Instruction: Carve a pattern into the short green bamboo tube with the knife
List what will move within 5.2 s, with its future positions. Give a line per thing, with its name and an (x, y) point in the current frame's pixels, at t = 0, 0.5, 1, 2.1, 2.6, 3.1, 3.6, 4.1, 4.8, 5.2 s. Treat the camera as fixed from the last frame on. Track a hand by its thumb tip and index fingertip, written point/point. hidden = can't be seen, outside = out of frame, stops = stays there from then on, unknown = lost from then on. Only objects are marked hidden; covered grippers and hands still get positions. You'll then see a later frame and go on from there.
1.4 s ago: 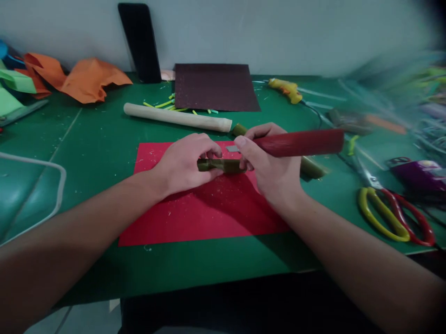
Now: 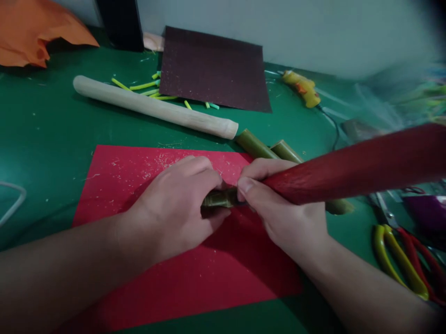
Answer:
carving knife with red wooden handle: (334, 173) (337, 177) (336, 176) (339, 193) (338, 193) (333, 203) (336, 199) (338, 210) (332, 198) (327, 203)
left hand: (226, 203)/(215, 199) (226, 203)/(215, 199) (221, 202)/(215, 198) stops
right hand: (237, 179)/(247, 204) (239, 178)/(250, 203) (234, 187)/(247, 210) (241, 180)/(249, 205) (237, 183)/(247, 208) (236, 196)/(250, 224) (239, 189)/(249, 214) (240, 183)/(247, 207) (239, 181)/(248, 207) (235, 190)/(246, 216)

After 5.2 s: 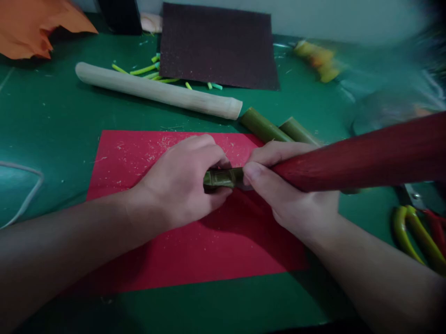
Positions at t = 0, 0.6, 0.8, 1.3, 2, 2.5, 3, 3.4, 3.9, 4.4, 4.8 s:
carving knife with red wooden handle: (338, 165) (354, 181) (353, 178) (348, 175) (350, 168) (353, 159) (356, 163) (354, 164) (358, 160) (352, 165) (349, 160)
right hand: (239, 164)/(250, 188) (250, 165)/(255, 189) (248, 169)/(256, 193) (244, 173)/(256, 198) (244, 170)/(255, 195) (247, 154)/(255, 174) (249, 161)/(257, 189) (246, 165)/(255, 190) (246, 156)/(253, 178) (245, 161)/(253, 184) (244, 156)/(262, 141)

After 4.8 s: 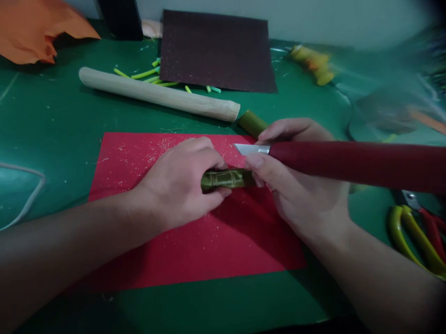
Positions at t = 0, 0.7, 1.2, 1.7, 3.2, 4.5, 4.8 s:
carving knife with red wooden handle: (338, 161) (346, 161) (353, 162) (352, 162) (337, 177) (346, 189) (344, 191)

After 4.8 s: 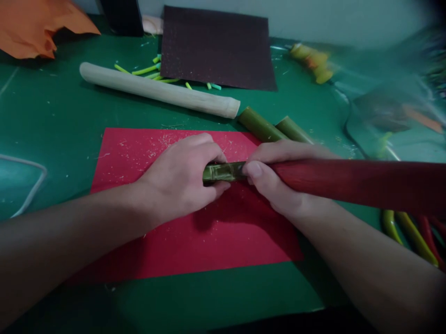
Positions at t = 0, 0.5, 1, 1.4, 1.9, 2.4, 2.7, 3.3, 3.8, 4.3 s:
carving knife with red wooden handle: (338, 180) (337, 178) (340, 181) (347, 180) (349, 178) (347, 177) (343, 176) (309, 192) (161, 21) (201, 53)
short carved green bamboo tube: (229, 172) (229, 172) (228, 172) (229, 170) (230, 170) (228, 169) (220, 169) (213, 163) (209, 160) (211, 173)
left hand: (223, 179)/(220, 171) (222, 180)/(219, 173) (223, 179)/(218, 173) (222, 178)/(218, 171) (220, 179)/(218, 171) (226, 175)/(224, 159) (252, 176)/(264, 133) (278, 188)/(298, 161) (179, 60)/(189, 47) (230, 134)/(224, 120)
right hand: (244, 159)/(247, 170) (239, 166)/(244, 175) (240, 168)/(245, 181) (243, 166)/(248, 179) (244, 163)/(246, 175) (239, 157)/(243, 163) (232, 158)/(239, 159) (232, 172)/(230, 167) (223, 165)/(223, 155) (215, 181)/(214, 169)

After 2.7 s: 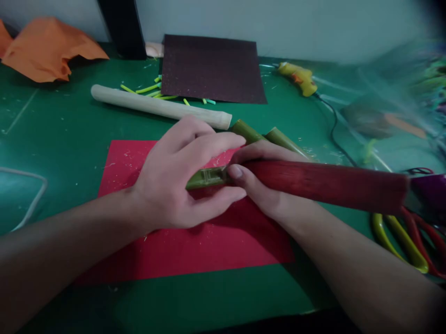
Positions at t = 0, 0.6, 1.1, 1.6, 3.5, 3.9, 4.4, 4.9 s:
carving knife with red wooden handle: (310, 181) (285, 196) (162, 70) (193, 86) hidden (174, 143) (160, 153) (157, 152)
short carved green bamboo tube: (213, 176) (208, 172) (205, 169) (207, 180) (208, 193) (216, 193) (211, 192) (211, 193)
left hand: (239, 182)/(246, 147) (259, 192)/(273, 169) (176, 93)/(183, 85) (220, 147)/(214, 136) unknown
right hand: (222, 167)/(229, 167) (223, 179)/(222, 175) (217, 173)/(217, 164) (211, 188)/(210, 177) (201, 201)/(202, 192) (201, 201)/(208, 193) (201, 201)/(204, 192) (200, 202)/(202, 189)

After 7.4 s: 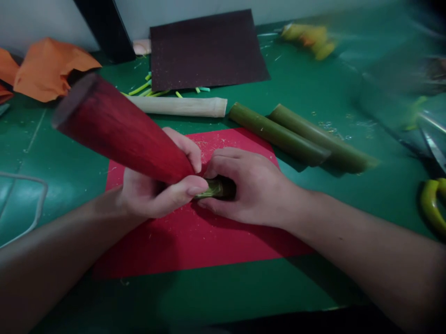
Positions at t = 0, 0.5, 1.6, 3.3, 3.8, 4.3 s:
carving knife with red wooden handle: (132, 139) (152, 144) (137, 144) hidden hidden hidden
short carved green bamboo tube: (210, 188) (216, 188) (213, 189) (203, 181) (210, 193) (204, 211)
left hand: (201, 175)/(200, 165) (216, 188)/(199, 180) (213, 189)/(198, 182) unknown
right hand: (203, 198)/(209, 188) (203, 197)/(210, 189) (204, 199)/(211, 190) (213, 191)/(198, 170) (215, 188)/(183, 169) (212, 189)/(182, 182)

